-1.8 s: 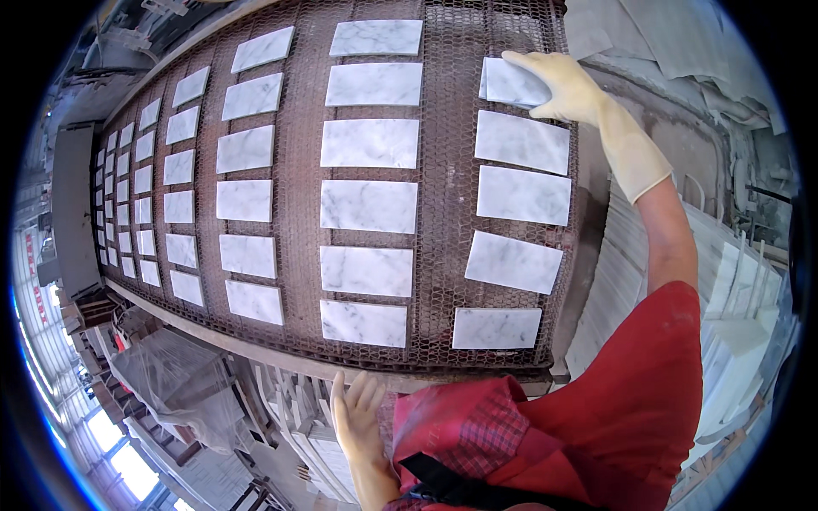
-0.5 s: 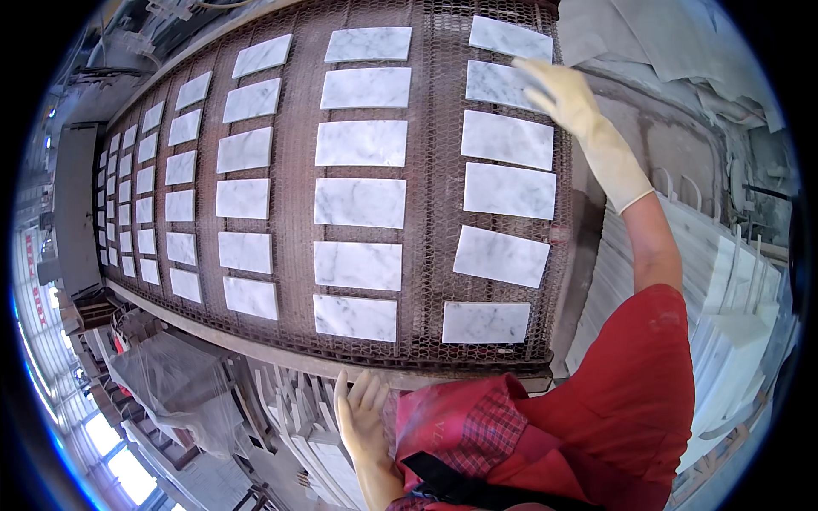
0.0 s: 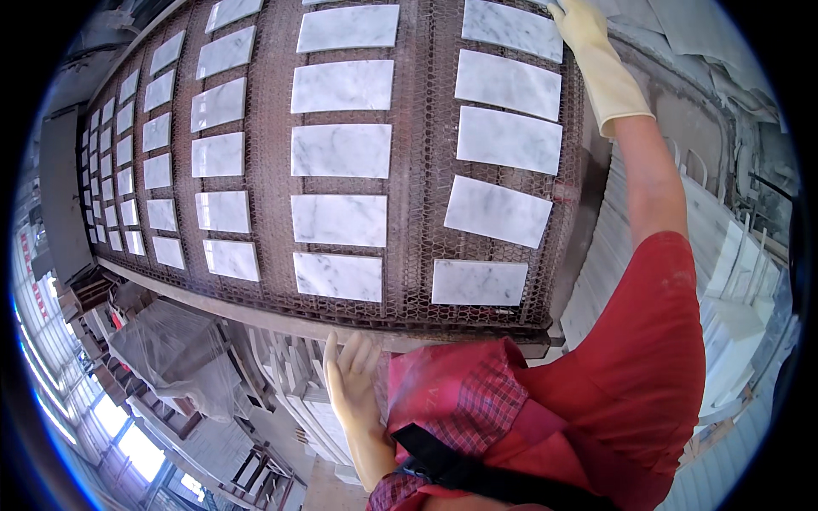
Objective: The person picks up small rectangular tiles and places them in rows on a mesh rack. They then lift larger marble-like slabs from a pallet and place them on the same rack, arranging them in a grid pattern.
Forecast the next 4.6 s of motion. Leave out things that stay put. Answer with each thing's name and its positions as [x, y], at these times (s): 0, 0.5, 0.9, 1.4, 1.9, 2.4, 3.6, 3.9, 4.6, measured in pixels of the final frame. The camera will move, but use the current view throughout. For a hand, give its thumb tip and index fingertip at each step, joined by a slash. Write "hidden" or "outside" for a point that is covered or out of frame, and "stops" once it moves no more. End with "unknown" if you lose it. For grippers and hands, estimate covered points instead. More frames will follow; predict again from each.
small white marble tile: [497, 212] [497, 212] [489, 195] [495, 199] [495, 199] [495, 199] hidden hidden hidden
small white marble tile: [509, 139] [509, 139] [509, 139] [509, 139] [498, 138] [493, 161] hidden hidden hidden
left hand: [333, 362]/[332, 335] [332, 368]/[337, 338] [326, 373]/[332, 338] [327, 381]/[330, 349] [335, 377]/[339, 344] [339, 382]/[344, 348] [327, 435]/[333, 422] [375, 451]/[378, 437] [347, 440]/[343, 427]
right hand: outside [512, 220]/[503, 179] [508, 222]/[489, 180] [530, 154]/[540, 111] [512, 155]/[504, 107] [512, 175]/[494, 129] [335, 387]/[308, 388] [361, 424]/[344, 429] [336, 419]/[324, 418]

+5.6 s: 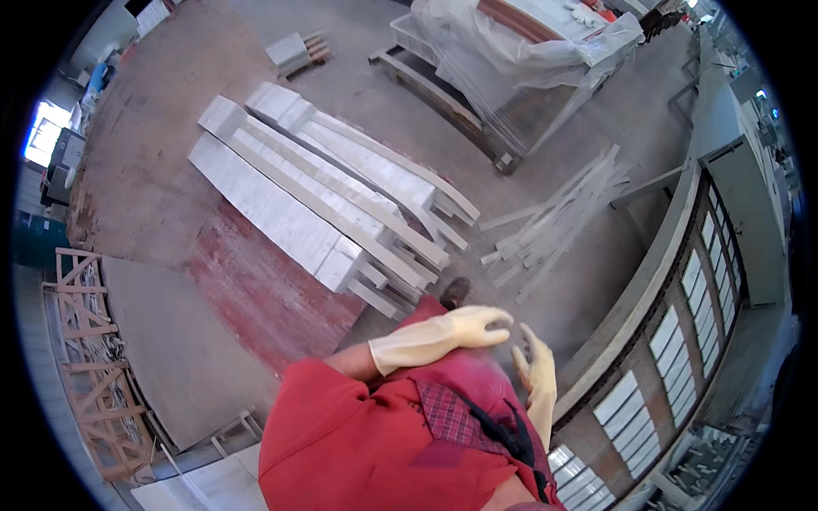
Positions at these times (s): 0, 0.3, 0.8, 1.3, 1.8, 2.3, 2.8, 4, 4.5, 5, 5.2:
left hand: [502, 337]/[506, 321] [539, 289]/[540, 279] [567, 195]/[557, 191] [569, 137]/[557, 138] [496, 60]/[491, 64] [409, 15]/[406, 19] outside/[330, 1] outside/[290, 1] outside outside outside
right hand: [512, 347]/[522, 323] [557, 289]/[562, 267] [582, 211]/[580, 193] [593, 160]/[587, 145] [553, 105]/[549, 99] [489, 62]/[487, 63] [428, 36]/[431, 40] outside/[366, 2] outside outside outside

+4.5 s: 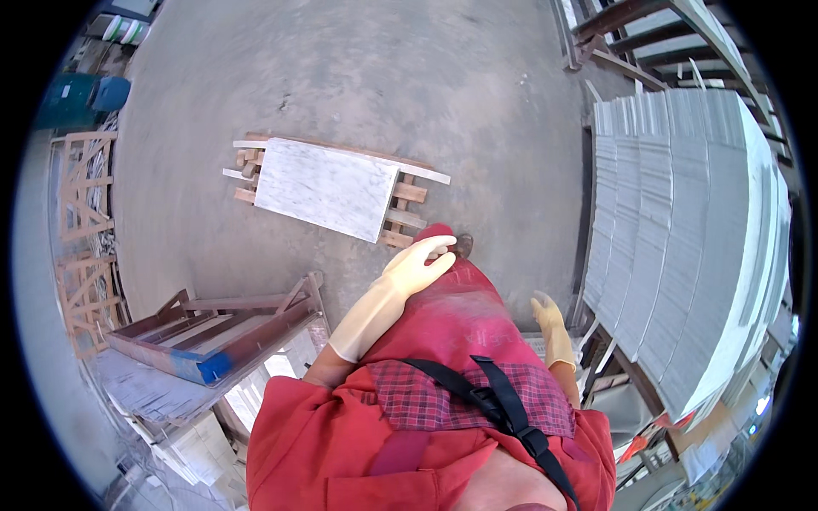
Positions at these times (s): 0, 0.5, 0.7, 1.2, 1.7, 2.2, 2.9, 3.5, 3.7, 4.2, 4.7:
left hand: [451, 257]/[450, 238] [479, 100]/[477, 97] [422, 23]/[421, 27] [310, 52]/[309, 62] [316, 91]/[321, 102] [355, 123]/[366, 126] [375, 187]/[395, 195] [382, 189]/[401, 189] [384, 188]/[400, 188] [392, 188]/[405, 187] [395, 187]/[407, 186]
right hand: [530, 297]/[534, 289] [531, 182]/[532, 176] [528, 110]/[529, 109] outside [288, 24]/[289, 27] [273, 80]/[273, 85] [269, 158]/[261, 158] [269, 161]/[262, 158] stops

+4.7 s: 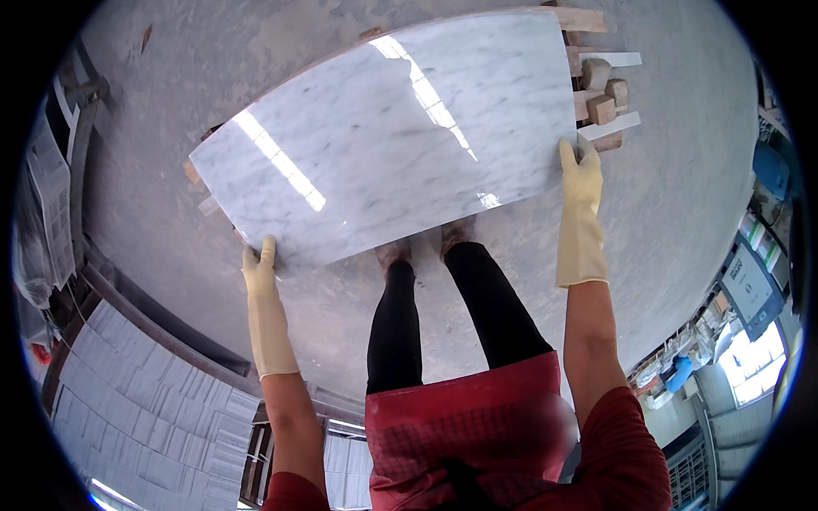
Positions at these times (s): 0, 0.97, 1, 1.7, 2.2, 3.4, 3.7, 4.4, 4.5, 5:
pair of large marble slabs: [394, 138] [407, 141] [408, 141] [395, 142] [384, 147] [400, 149] [394, 153] [392, 164] [393, 163] [402, 176]
left hand: [268, 236]/[265, 241] [262, 237]/[265, 240] [262, 237]/[264, 241] [265, 236]/[260, 253] [274, 241]/[264, 252] [264, 247]/[261, 265] [277, 254]/[266, 268] [295, 256]/[276, 260] [293, 256]/[273, 259] [314, 273]/[301, 272]
right hand: [562, 140]/[574, 138] [569, 160]/[576, 154] [569, 160]/[575, 154] [558, 156]/[572, 154] [563, 157]/[581, 156] [562, 160]/[573, 146] [565, 155]/[576, 149] [575, 146]/[586, 151] [574, 147]/[587, 152] [581, 145]/[595, 143]

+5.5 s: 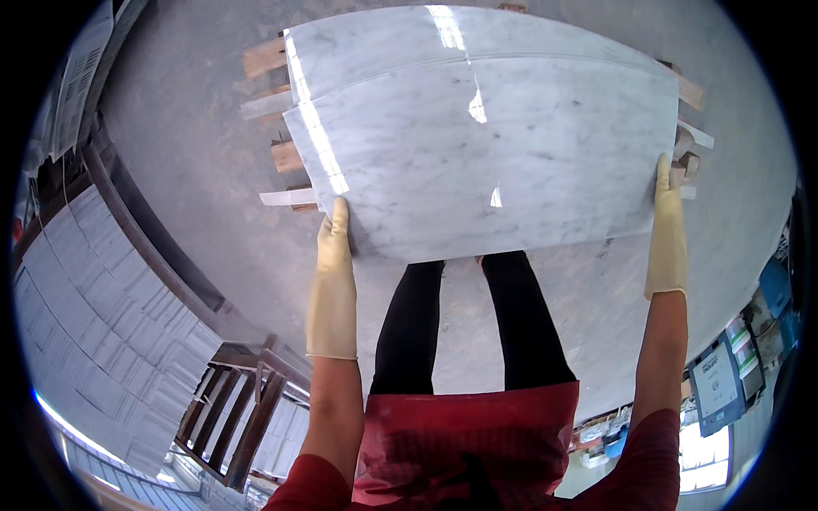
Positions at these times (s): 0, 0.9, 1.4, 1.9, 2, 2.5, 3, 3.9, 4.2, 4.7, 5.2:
pair of large marble slabs: [488, 158] [476, 309] outside hidden hidden outside outside [177, 509] [106, 467] hidden hidden
left hand: [337, 198]/[347, 199] [288, 358]/[303, 352] [240, 504]/[252, 485] unknown
right hand: [661, 155]/[658, 162] [680, 253]/[675, 263] [680, 466]/[671, 426] unknown

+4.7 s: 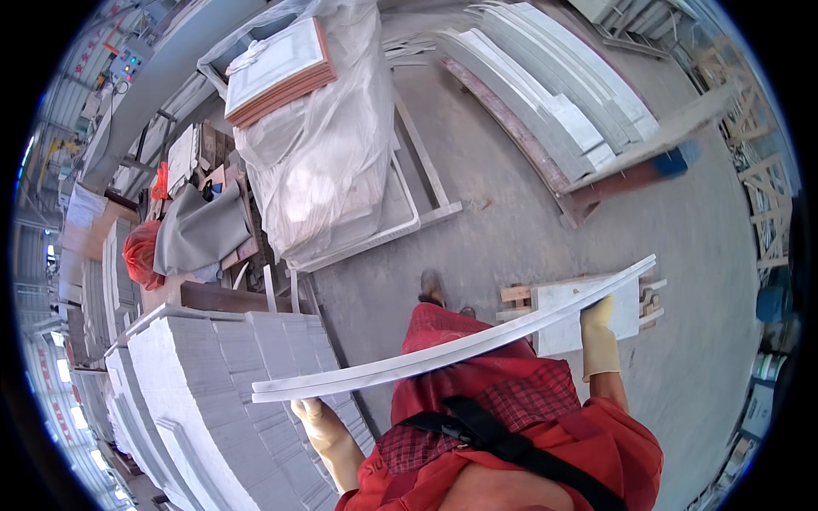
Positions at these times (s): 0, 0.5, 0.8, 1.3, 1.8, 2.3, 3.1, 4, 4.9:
pair of large marble slabs: [460, 347] [441, 200] [456, 140] [490, 57] [460, 23] outside outside outside outside
left hand: [305, 392]/[323, 377] [283, 203]/[294, 204] [320, 114]/[326, 130] [393, 4]/[392, 22] outside outside outside outside outside
right hand: [602, 284]/[595, 275] [600, 181]/[592, 177] [569, 140]/[567, 142] [599, 96]/[592, 95] [561, 53]/[555, 54] [527, 24]/[522, 25] outside outside outside

